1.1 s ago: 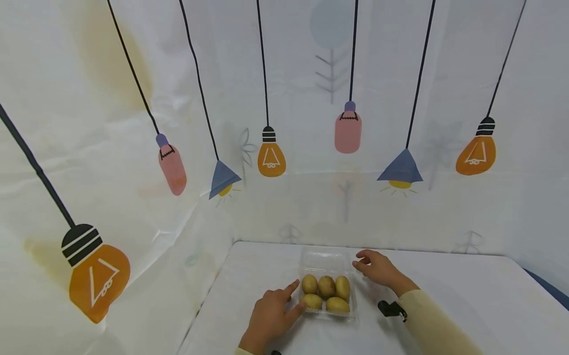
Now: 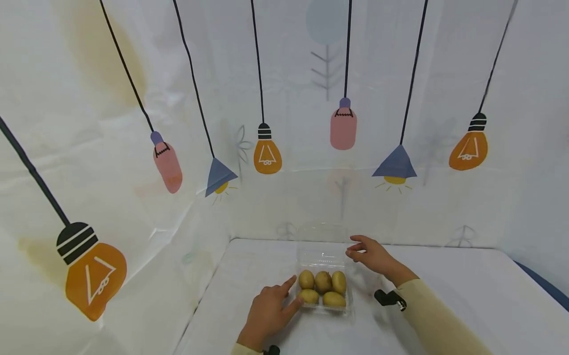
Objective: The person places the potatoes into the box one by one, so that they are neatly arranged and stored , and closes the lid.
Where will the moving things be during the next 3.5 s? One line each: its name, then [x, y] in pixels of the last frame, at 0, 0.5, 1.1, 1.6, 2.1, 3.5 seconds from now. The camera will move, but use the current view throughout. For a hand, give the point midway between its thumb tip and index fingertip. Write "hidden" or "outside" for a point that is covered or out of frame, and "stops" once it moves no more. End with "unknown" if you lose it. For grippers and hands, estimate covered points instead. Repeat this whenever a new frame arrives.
left hand: [300, 292] [300, 293] [291, 292] [295, 277] [297, 284] [300, 291]
right hand: [350, 248] [354, 249] [358, 270] [357, 284] [356, 292] [358, 298]

